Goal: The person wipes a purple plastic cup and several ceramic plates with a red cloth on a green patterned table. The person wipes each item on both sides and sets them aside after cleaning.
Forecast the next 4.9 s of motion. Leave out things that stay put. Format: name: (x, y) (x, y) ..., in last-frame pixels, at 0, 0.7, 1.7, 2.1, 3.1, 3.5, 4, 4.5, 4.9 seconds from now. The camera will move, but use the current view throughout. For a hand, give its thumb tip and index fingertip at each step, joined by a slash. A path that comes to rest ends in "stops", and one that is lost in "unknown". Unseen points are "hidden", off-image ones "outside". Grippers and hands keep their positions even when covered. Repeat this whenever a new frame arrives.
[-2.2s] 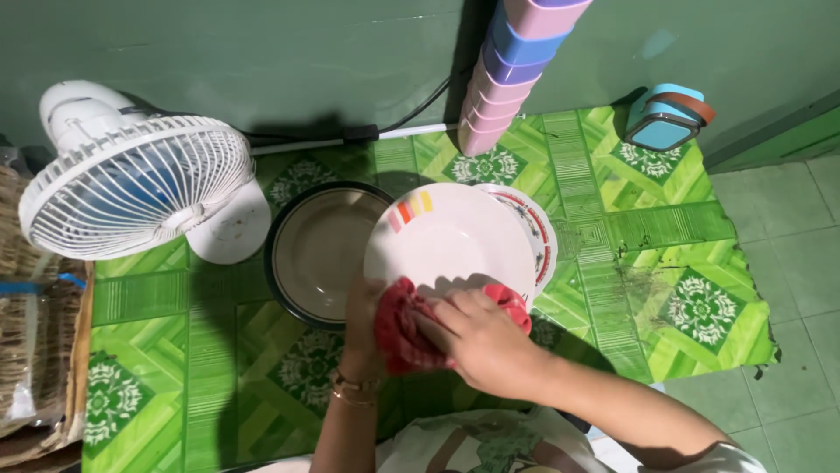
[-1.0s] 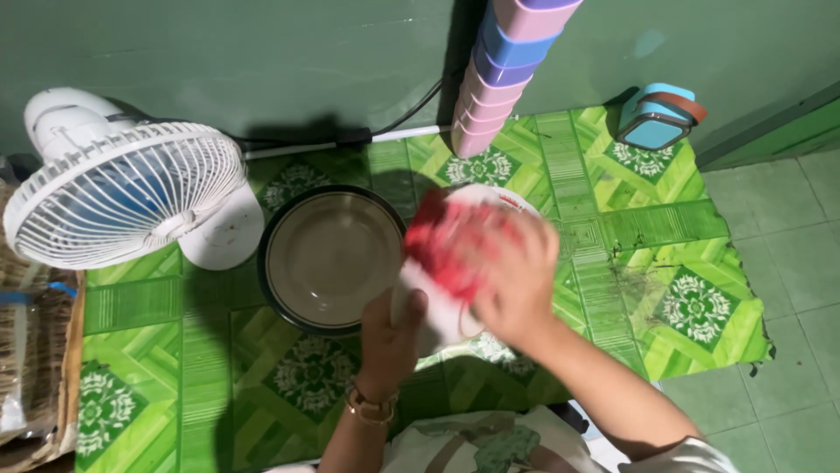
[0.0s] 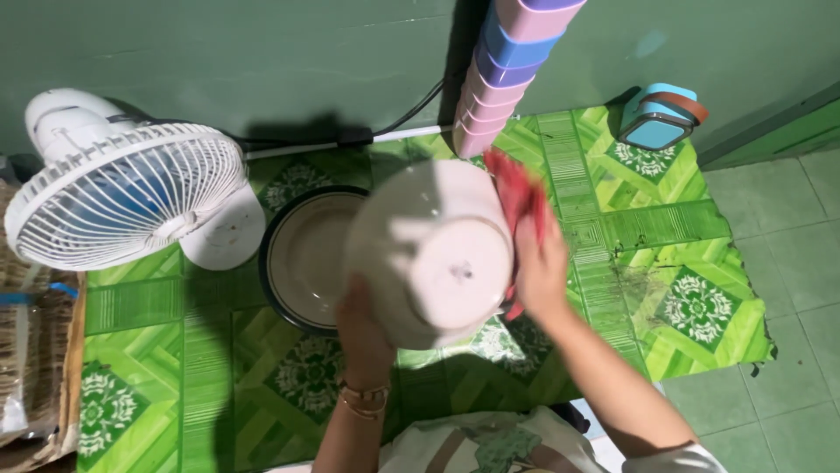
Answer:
red cloth: (521, 210) (434, 269) (551, 379) (453, 322) (440, 259) (418, 299) (425, 280) (434, 323) (632, 309)
white deep plate with orange flowers: (430, 254) (453, 255) (463, 316) (480, 307) (475, 285) (461, 277) (465, 274) (439, 265) (519, 253)
left hand: (352, 275)/(375, 271) (413, 296)/(415, 323) (379, 272)/(392, 261) (404, 291)/(425, 283) (402, 313)/(411, 247) (392, 307)/(398, 250) (392, 294)/(396, 251) (361, 289)/(376, 292) (393, 269)/(398, 227)
right hand: (515, 219)/(515, 185) (446, 283)/(424, 242) (550, 381)/(558, 368) (457, 349)/(430, 290) (437, 291)/(419, 239) (451, 308)/(413, 245) (432, 289)/(415, 243) (447, 341)/(427, 303) (591, 325)/(614, 229)

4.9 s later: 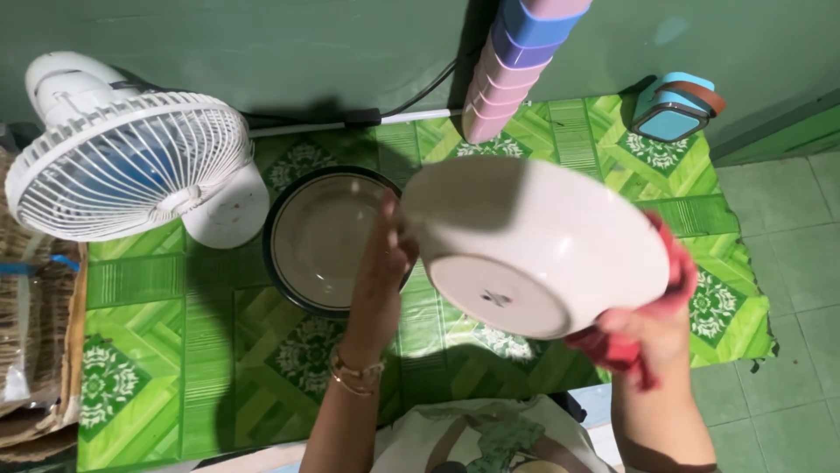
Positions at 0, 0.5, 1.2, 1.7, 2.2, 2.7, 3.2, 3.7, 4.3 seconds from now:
red cloth: (646, 309) (546, 196) (453, 287) (567, 254) (543, 370) (489, 251) (479, 235) (479, 231) (518, 238)
white deep plate with orange flowers: (532, 247) (472, 247) (450, 228) (467, 241) (474, 306) (488, 276) (479, 264) (480, 260) (491, 256)
left hand: (401, 257)/(407, 214) (427, 274)/(430, 306) (400, 263)/(414, 286) (361, 236)/(397, 245) (381, 260)/(417, 263) (445, 280)/(444, 253) (417, 277)/(415, 217) (431, 283)/(415, 217) (446, 273)/(441, 238)
right hand: (602, 324)/(631, 227) (551, 209)/(540, 180) (433, 326)/(433, 299) (576, 226)/(565, 193) (552, 394)/(528, 361) (469, 250)/(475, 190) (453, 231)/(464, 173) (455, 233)/(462, 174) (517, 220)/(539, 178)

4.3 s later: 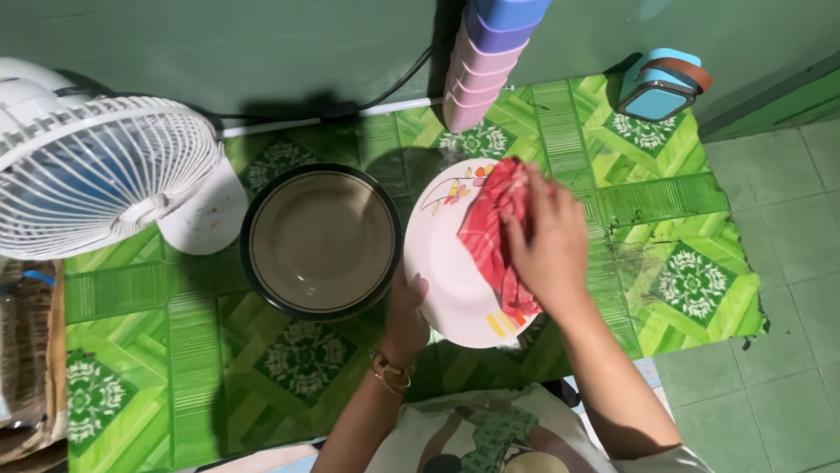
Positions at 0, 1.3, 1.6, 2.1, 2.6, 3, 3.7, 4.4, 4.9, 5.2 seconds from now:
red cloth: (501, 234) (507, 216) (535, 214) (463, 239) (387, 244) (392, 249) (407, 249) (442, 252) (464, 221) (430, 270)
white deep plate with orange flowers: (475, 254) (478, 229) (477, 223) (490, 216) stops
beige deep plate with dark rim: (322, 242) (322, 242) (322, 242) (322, 242) (321, 241) (321, 251) (408, 262) (444, 274) (452, 281) (447, 275)
left hand: (430, 273)/(424, 237) (424, 228)/(420, 201) (427, 230)/(419, 205) (418, 254)/(412, 224) (273, 266)/(236, 256) (257, 270)/(237, 270) (345, 301)/(334, 246) (377, 306)/(367, 250) (388, 307)/(381, 254) (383, 313)/(379, 258)
right hand: (500, 216)/(520, 171) (517, 204)/(537, 189) (553, 203)/(565, 186) (463, 208)/(475, 182) (367, 235)/(384, 193) (373, 237)/(386, 203) (391, 261)/(416, 241) (409, 243)/(412, 191) (465, 216)/(489, 212) (407, 340)/(387, 301)

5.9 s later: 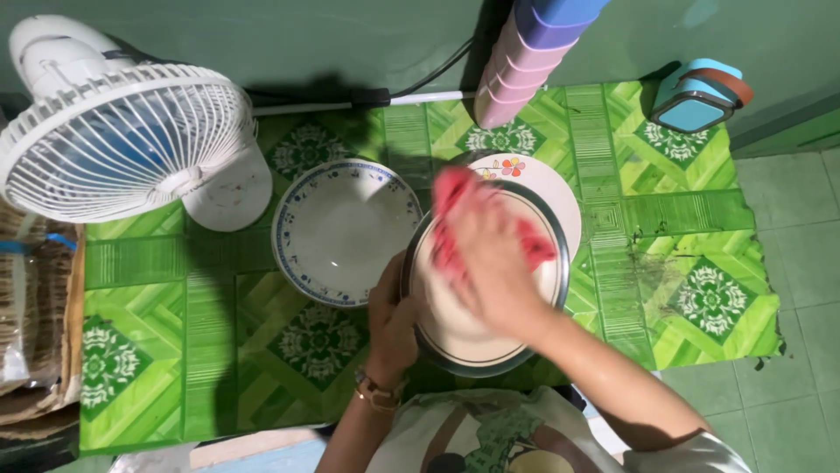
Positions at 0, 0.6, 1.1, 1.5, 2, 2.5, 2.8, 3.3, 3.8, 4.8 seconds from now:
red cloth: (475, 230) (463, 276) (461, 278) (458, 257) (459, 252) (461, 261) (520, 214) (519, 214) (479, 306) (545, 177)
beige deep plate with dark rim: (486, 277) (467, 267) (454, 265) (471, 264) (477, 263) (475, 265) (468, 259) (479, 264) (460, 263) (457, 236)
left hand: (417, 309)/(415, 250) (398, 302)/(391, 242) (389, 298)/(378, 245) (401, 293)/(395, 241) (406, 293)/(397, 240) (403, 298)/(399, 243) (402, 299)/(394, 240) (409, 298)/(405, 241) (382, 265)/(404, 244) (405, 251)/(398, 302)
right hand: (452, 268)/(449, 201) (451, 326)/(426, 281) (450, 328)/(425, 285) (445, 299)/(423, 246) (443, 301)/(421, 247) (446, 315)/(426, 261) (476, 263)/(465, 205) (472, 261)/(466, 204) (453, 340)/(441, 310) (520, 185)/(538, 157)

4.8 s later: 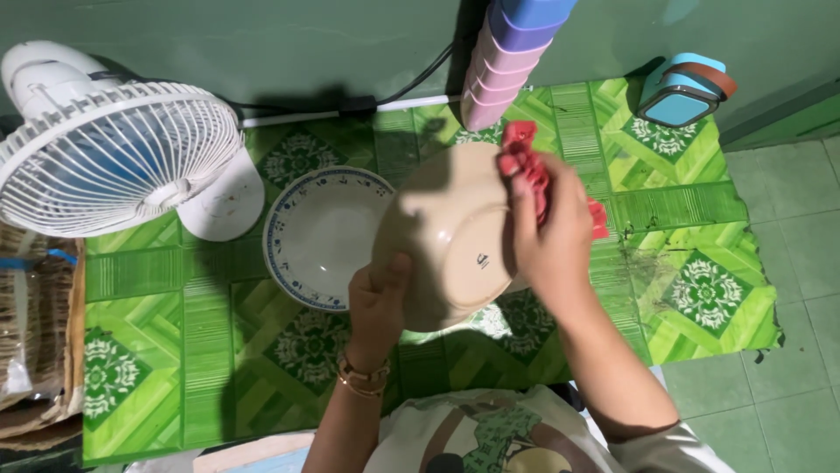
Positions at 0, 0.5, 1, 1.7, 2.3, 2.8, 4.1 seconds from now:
red cloth: (532, 177) (469, 206) (467, 221) (484, 269) (476, 208) (557, 232) (503, 291)
beige deep plate with dark rim: (449, 238) (449, 265) (442, 265) (424, 217) (437, 264) (451, 233) (468, 257)
left hand: (398, 255)/(393, 304) (419, 280)/(420, 299) (422, 270)/(406, 319) (341, 249)/(366, 269) (399, 275)/(407, 325) (331, 225)/(375, 232) (395, 284)/(413, 289)
right hand: (507, 187)/(524, 159) (464, 244)/(450, 204) (458, 239)/(458, 190) (477, 315)/(452, 264) (472, 244)/(452, 197) (556, 178)/(543, 176) (441, 300)/(417, 263)

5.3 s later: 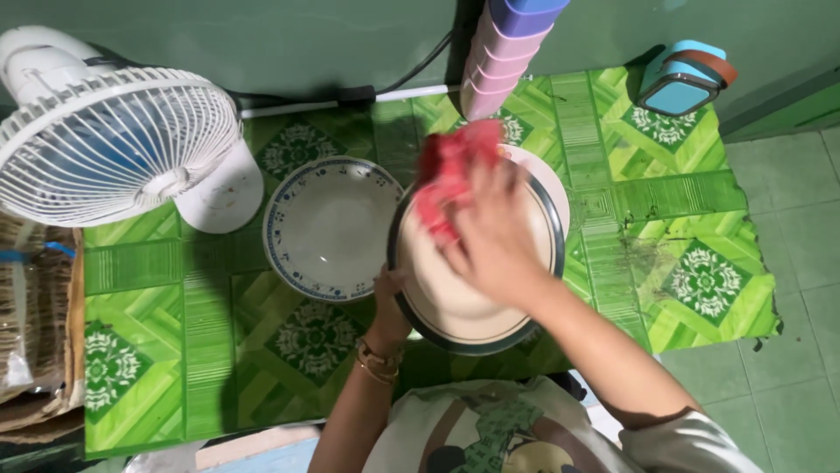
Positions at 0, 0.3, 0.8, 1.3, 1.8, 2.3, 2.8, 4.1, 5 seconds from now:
red cloth: (457, 177) (435, 249) (428, 252) (421, 265) (416, 261) (415, 250) (423, 238) (552, 208) (512, 229)
beige deep plate with dark rim: (476, 258) (445, 241) (443, 241) (442, 243) (451, 246) (455, 244) (454, 245) (443, 219) (451, 196)
left hand: (394, 276)/(402, 260) (385, 272)/(387, 239) (379, 270)/(388, 237) (370, 278)/(380, 247) (378, 281)/(385, 270) (379, 282)/(384, 246) (389, 271)/(391, 228) (387, 232)/(387, 268) (397, 234)/(420, 256)
right hand: (435, 240)/(434, 201) (434, 295)/(412, 248) (431, 298)/(413, 243) (416, 324)/(400, 250) (417, 314)/(397, 254) (412, 299)/(394, 237) (410, 294)/(402, 230) (525, 191)/(545, 158) (480, 257)/(490, 230)

